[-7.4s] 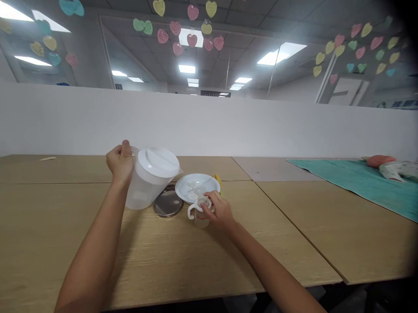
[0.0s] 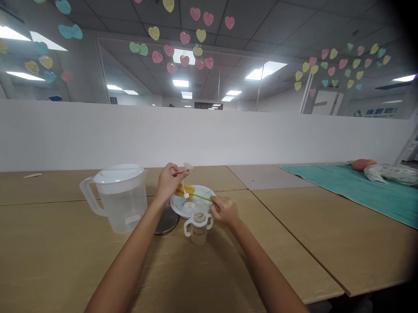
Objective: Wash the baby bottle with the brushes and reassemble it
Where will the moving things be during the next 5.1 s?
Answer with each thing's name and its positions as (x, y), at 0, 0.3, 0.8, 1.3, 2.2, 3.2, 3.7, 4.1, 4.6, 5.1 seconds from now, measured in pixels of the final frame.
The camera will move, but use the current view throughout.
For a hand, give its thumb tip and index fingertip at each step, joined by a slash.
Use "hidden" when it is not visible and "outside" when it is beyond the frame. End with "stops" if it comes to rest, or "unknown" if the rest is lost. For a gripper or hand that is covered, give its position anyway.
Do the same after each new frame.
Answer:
yellow sponge brush with green handle: (197, 196) (199, 190) (210, 178) (211, 179) (209, 183) (204, 185) (210, 182) (209, 183) (210, 182) (209, 190)
clear nipple with weighted straw: (185, 175) (180, 170) (160, 214) (158, 222) stops
clear bottle cap: hidden hidden hidden hidden (188, 176) (182, 178) (168, 197) (168, 202) (166, 205) (166, 205)
small clear silicone piece: hidden hidden hidden hidden hidden hidden hidden hidden (197, 198) (190, 186)
left hand: (188, 172)/(177, 171) (182, 173)/(173, 171) (163, 205)/(164, 202) (174, 203)/(175, 200) (185, 173)/(185, 171) (188, 177)/(187, 166) (165, 198)/(171, 193) (171, 200)/(179, 192) (197, 201)/(200, 199) (188, 186)/(189, 181)
right hand: (215, 204)/(210, 201) (217, 201)/(211, 197) (224, 194)/(220, 190) (224, 195)/(220, 191) (222, 197)/(219, 197) (213, 196)/(218, 201) (217, 193)/(221, 200) (216, 194)/(221, 200) (218, 193)/(222, 200) (217, 199)/(220, 206)

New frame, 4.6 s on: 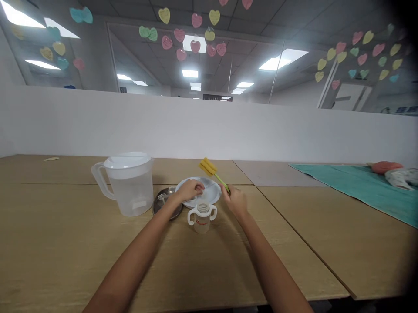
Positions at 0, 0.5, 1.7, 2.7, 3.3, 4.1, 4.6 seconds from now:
yellow sponge brush with green handle: (216, 174) (214, 182) (213, 182) (214, 180) (216, 182) stops
small clear silicone piece: (201, 189) (196, 176) (174, 199) (170, 209) (170, 209) (170, 209) hidden
white bottle collar ring: (192, 196) (192, 196) (192, 196) (198, 180) (189, 168) (167, 195) (168, 205)
left hand: (201, 192)/(204, 190) (193, 176)/(194, 171) (178, 195)/(179, 192) (198, 183)/(199, 182) (191, 169)/(189, 172) (170, 197)/(167, 190) (170, 209)/(171, 202)

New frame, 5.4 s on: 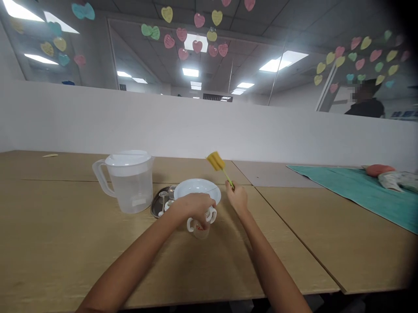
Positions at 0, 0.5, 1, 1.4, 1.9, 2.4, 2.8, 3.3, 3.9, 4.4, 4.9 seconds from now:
baby bottle with handles: (202, 225) (206, 213) (172, 169) (182, 174) (186, 172) (192, 175) (183, 170) (215, 200) (207, 225) stops
yellow sponge brush with green handle: (223, 170) (210, 136) (196, 165) (202, 174) (200, 171) (202, 175) (234, 164) (229, 186) (225, 205) stops
thin wire straw brush: (199, 194) (199, 194) (199, 194) (199, 194) (199, 194) (199, 194) (199, 194) (199, 194) (199, 194) (199, 194) (192, 188)
left hand: (209, 229)/(216, 210) (201, 211)/(209, 193) (187, 173)/(186, 161) (190, 180)/(194, 168) (192, 180)/(197, 165) (196, 180)/(202, 167) (188, 178)/(198, 170) (222, 206)/(227, 181) (212, 230)/(221, 214) (182, 192)/(182, 190) (168, 204)/(169, 202)
right hand: (228, 182)/(228, 190) (221, 149)/(215, 158) (218, 168)/(222, 177) (216, 175)/(227, 183) (216, 174)/(228, 182) (215, 174)/(224, 184) (249, 168)/(252, 175) (228, 191)/(230, 192) (224, 193)/(226, 196) (215, 191)/(220, 193) (205, 178)/(208, 183)

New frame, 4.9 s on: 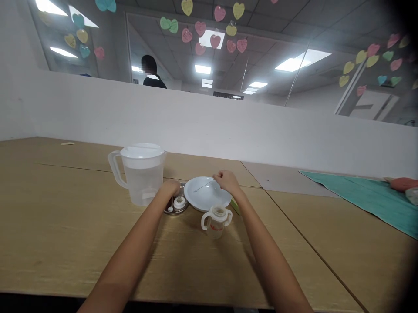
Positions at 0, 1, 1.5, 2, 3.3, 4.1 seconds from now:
thin wire straw brush: (208, 184) hidden (251, 173) (244, 175) stops
clear nipple with weighted straw: (172, 200) (210, 177) stops
left hand: (176, 199)/(177, 197) (204, 176)/(202, 183) (205, 179)/(199, 184) stops
right hand: (216, 176)/(218, 181) (253, 165)/(234, 179) (233, 167)/(227, 178) (228, 170)/(224, 182) stops

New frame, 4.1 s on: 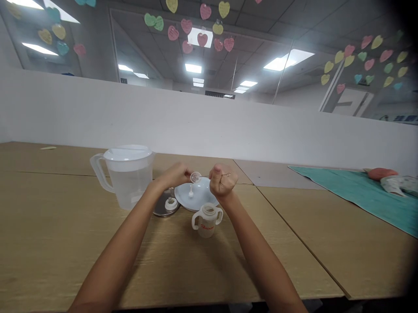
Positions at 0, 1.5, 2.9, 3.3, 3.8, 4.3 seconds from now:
thin wire straw brush: (212, 177) hidden (228, 155) (247, 155) (220, 173) (210, 190)
clear nipple with weighted straw: (195, 180) (203, 177) (208, 168) (198, 174) (197, 189) (199, 185)
left hand: (192, 179)/(187, 184) (206, 179)/(206, 181) (208, 172)/(207, 171) (195, 174)/(196, 174) (193, 190)/(195, 193) (203, 187)/(204, 189)
right hand: (213, 169)/(210, 180) (207, 155)/(206, 169) (248, 140)/(250, 154) (269, 141)/(267, 153) (231, 160)/(231, 167) (221, 178)/(223, 182)

